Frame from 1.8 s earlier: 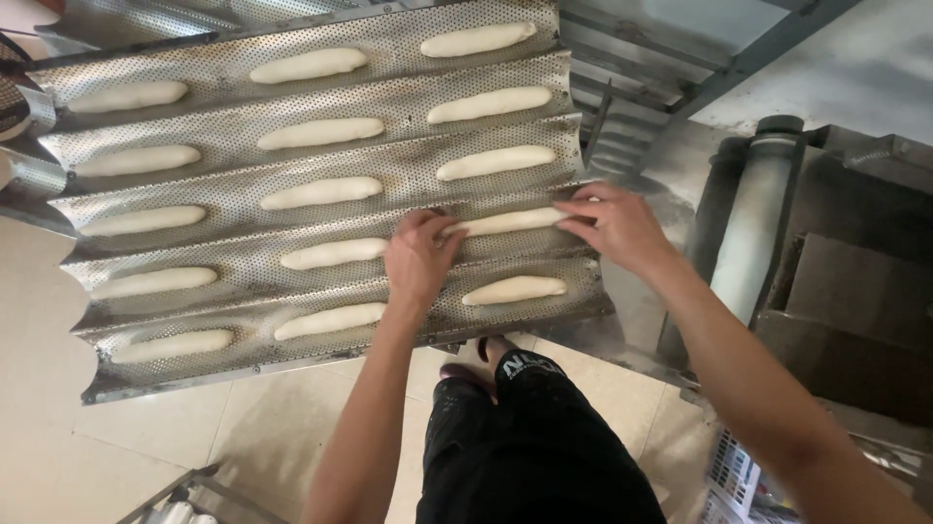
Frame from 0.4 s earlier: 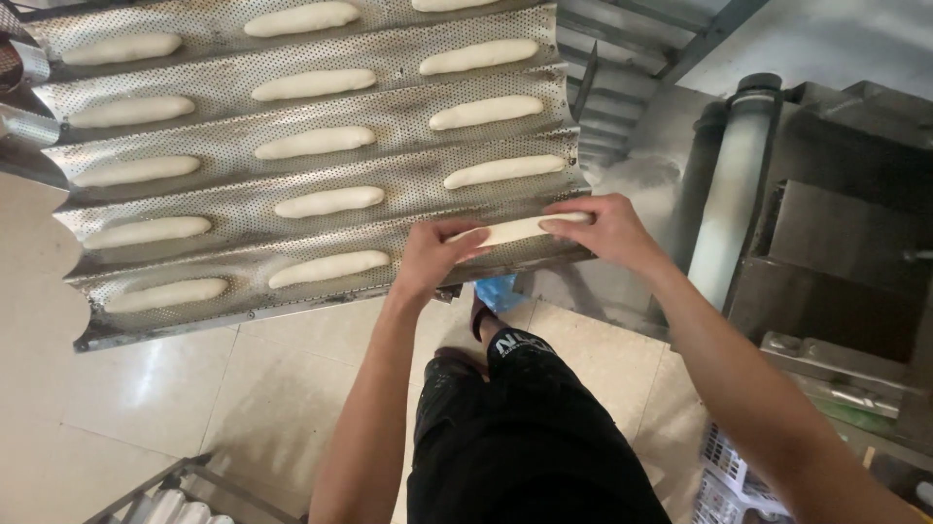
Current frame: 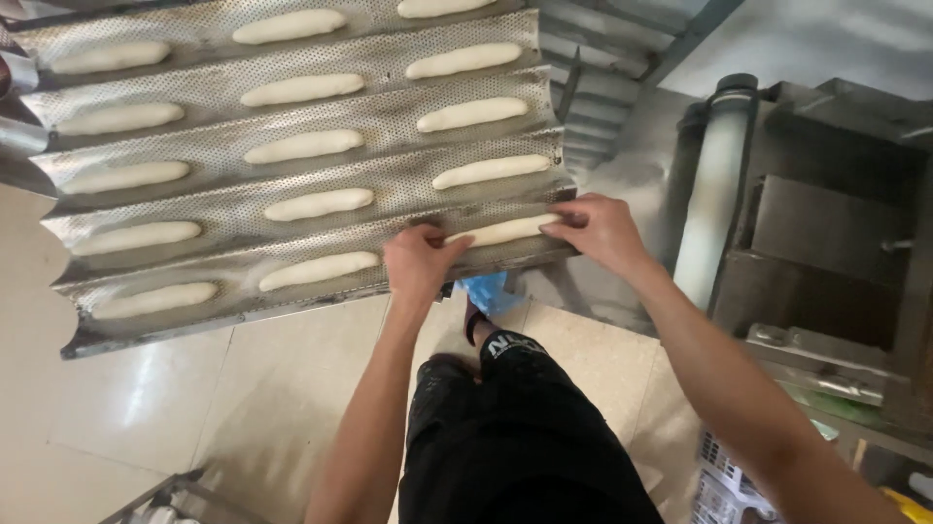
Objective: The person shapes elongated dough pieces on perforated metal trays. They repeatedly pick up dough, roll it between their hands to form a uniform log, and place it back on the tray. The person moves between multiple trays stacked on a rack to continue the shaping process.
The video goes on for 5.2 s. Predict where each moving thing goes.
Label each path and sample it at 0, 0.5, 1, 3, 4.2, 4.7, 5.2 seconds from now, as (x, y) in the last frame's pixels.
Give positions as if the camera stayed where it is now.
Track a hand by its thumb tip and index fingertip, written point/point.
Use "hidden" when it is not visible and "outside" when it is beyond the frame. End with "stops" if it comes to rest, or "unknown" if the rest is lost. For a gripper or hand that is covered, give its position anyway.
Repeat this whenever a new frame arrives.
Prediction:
perforated metal baguette tray: hidden hidden hidden (229, 396) (330, 163) (300, 157) (300, 157)
dough log: (503, 231) (479, 275) (479, 275) (479, 275) hidden hidden hidden
left hand: (470, 242)/(442, 233) (292, 331)/(304, 320) outside outside (184, 326)/(191, 355) outside outside/(55, 41)
right hand: (544, 231)/(549, 207) (396, 232)/(398, 220) outside (420, 296)/(429, 334) (560, 99)/(581, 81) (33, 69)/(22, 57) (8, 66)/(14, 42)

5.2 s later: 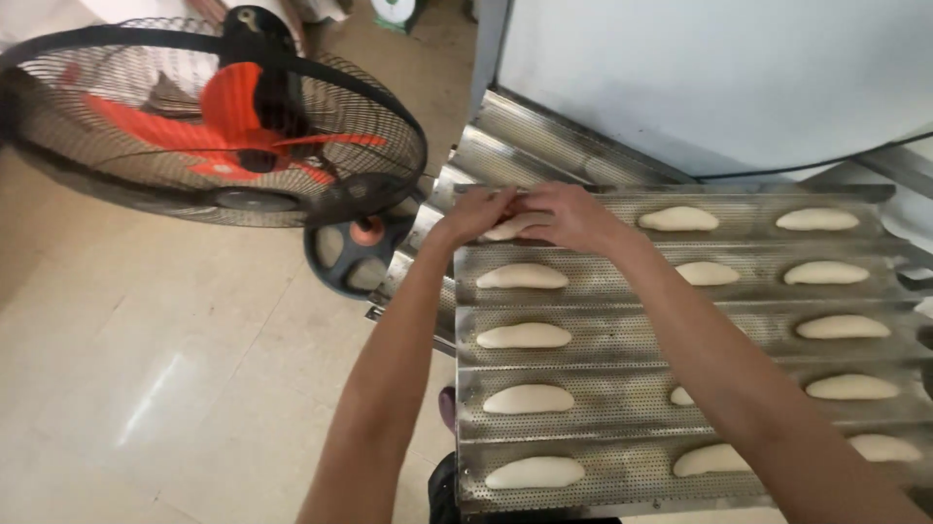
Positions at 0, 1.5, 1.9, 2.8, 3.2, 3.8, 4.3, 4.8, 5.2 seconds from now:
left hand: (522, 185)/(517, 207) (489, 219)/(473, 207) (479, 218)/(471, 206) (500, 270)/(497, 249) (486, 278)/(482, 268) (536, 309)/(538, 307) (539, 340)/(527, 318) (491, 335)/(477, 321) (488, 350)/(481, 338)
right hand: (510, 235)/(509, 212) (571, 224)/(564, 210) (514, 264)/(512, 253) (563, 278)/(557, 258) (576, 279)/(572, 265) (509, 359)/(510, 343) (553, 350)/(543, 322) (576, 337)/(578, 323) (549, 380)/(546, 366)

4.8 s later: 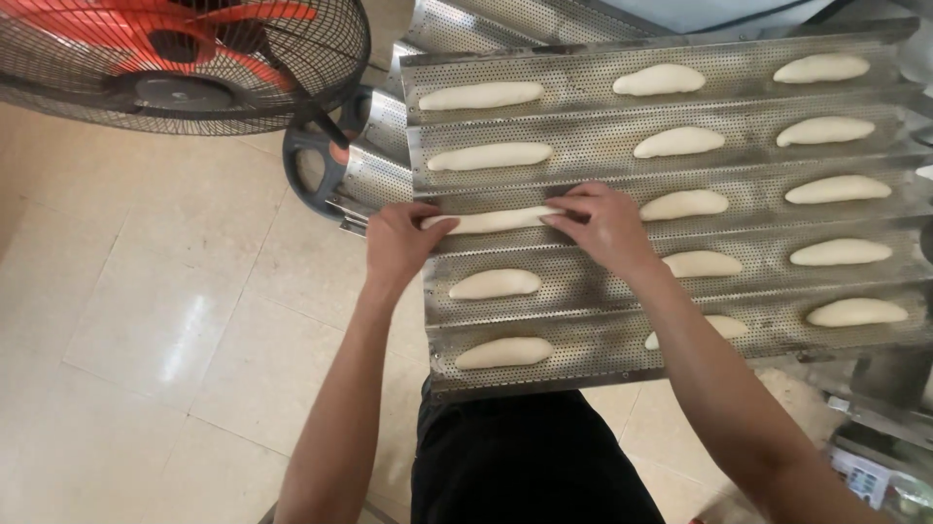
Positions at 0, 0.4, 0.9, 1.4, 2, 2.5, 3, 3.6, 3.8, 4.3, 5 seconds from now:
dough log: (503, 354) (503, 354) (503, 354) (503, 354) (503, 354) (491, 363) (510, 358) (534, 363) (536, 358) (523, 371) (521, 366)
left hand: (457, 223)/(442, 211) (450, 235)/(442, 224) (503, 298)/(493, 279) (458, 297)/(456, 282) (455, 289)/(453, 280) (490, 360)/(501, 366) (517, 385)/(505, 339) (468, 350)/(466, 334) (510, 362)/(493, 343) (464, 372)/(457, 349) (461, 356)/(455, 347)
right hand: (545, 219)/(547, 204) (514, 261)/(512, 247) (514, 305)/(507, 276) (544, 300)/(537, 277) (560, 295)/(556, 280) (481, 391)/(482, 373) (542, 390)/(533, 346) (570, 379)/(570, 355) (570, 375)/(568, 353) (588, 368)/(591, 350) (580, 357)/(579, 343)

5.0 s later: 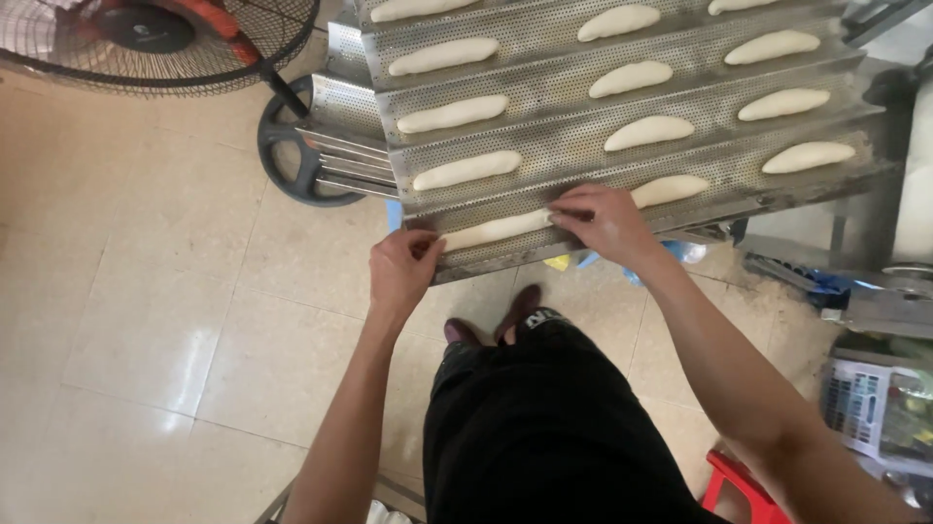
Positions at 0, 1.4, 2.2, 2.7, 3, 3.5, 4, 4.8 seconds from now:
dough log: (618, 22) (618, 22) (618, 22) (618, 22) (596, 30) (620, 10) (624, 11) (611, 22)
left hand: (442, 242)/(435, 236) outside outside outside outside outside outside (584, 20)/(573, 9)
right hand: (552, 221)/(550, 208) outside outside outside (606, 29)/(600, 20) (652, 3)/outside outside (663, 16)/(654, 3)

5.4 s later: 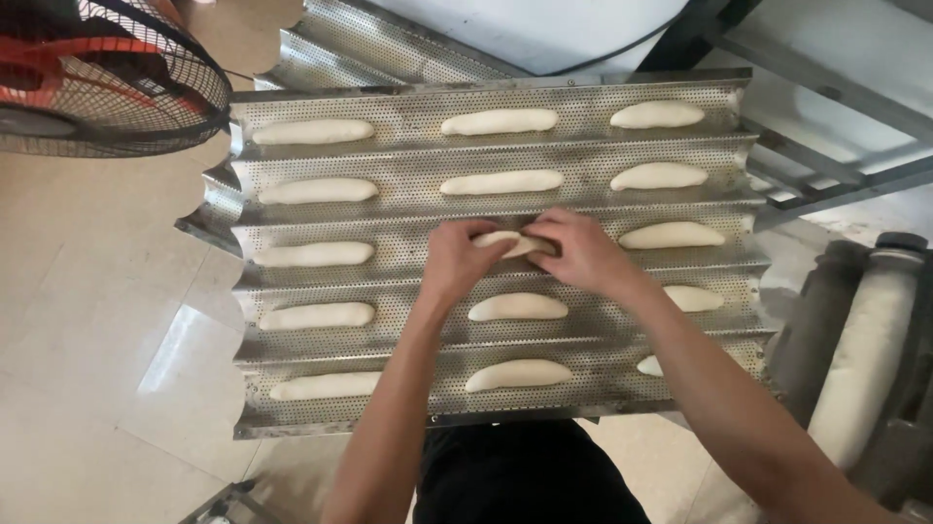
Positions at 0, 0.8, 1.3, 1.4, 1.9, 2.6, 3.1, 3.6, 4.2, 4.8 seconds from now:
dough log: (518, 307) (518, 307) (484, 312) (486, 310) (511, 303) (506, 310) stops
left hand: (518, 244)/(507, 232) (456, 250)/(451, 246) (470, 287)/(469, 282) (478, 294)/(476, 291) (508, 308)/(497, 292) (461, 316)/(450, 308) (501, 380)/(511, 382) (514, 407)/(504, 357) (468, 395)/(446, 370) (525, 350)/(523, 335)
right hand: (527, 259)/(523, 235) (557, 252)/(553, 234) (486, 329)/(480, 312) (486, 329)/(482, 316) (534, 325)/(526, 292) (553, 322)/(555, 296) (497, 408)/(491, 385) (539, 413)/(530, 376) (556, 395)/(556, 371) (615, 328)/(615, 310)

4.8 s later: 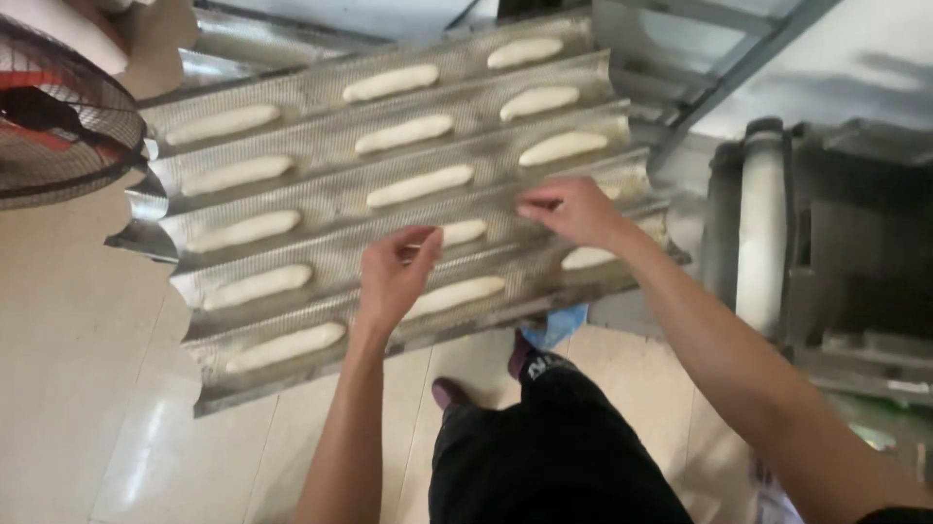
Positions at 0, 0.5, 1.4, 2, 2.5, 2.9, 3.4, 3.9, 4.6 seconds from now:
dough log: (525, 52) (500, 61) (534, 38) (531, 46) stops
dough log: (539, 100) (539, 100) (539, 100) (539, 100) (544, 94) (559, 72) (550, 92) stops
dough log: (563, 147) (563, 147) (563, 147) (563, 147) (563, 147) (563, 147) (563, 147) (539, 153) (578, 127)
left hand: (438, 234)/(438, 229) (499, 39)/(491, 44) (495, 42)/(493, 32) (500, 53)/(497, 46) (547, 79)/(535, 83) (551, 58)/(543, 56) (512, 104)/(508, 103) (557, 111)/(545, 114) (555, 124)/(546, 121)
right hand: (520, 213)/(518, 201) (505, 69)/(495, 54) (575, 28)/(570, 13) (545, 67)/(541, 60) (565, 93)/(550, 69) (576, 72)/(562, 57) (589, 85)/(587, 70) (542, 156)/(534, 151) (602, 124)/(589, 110)

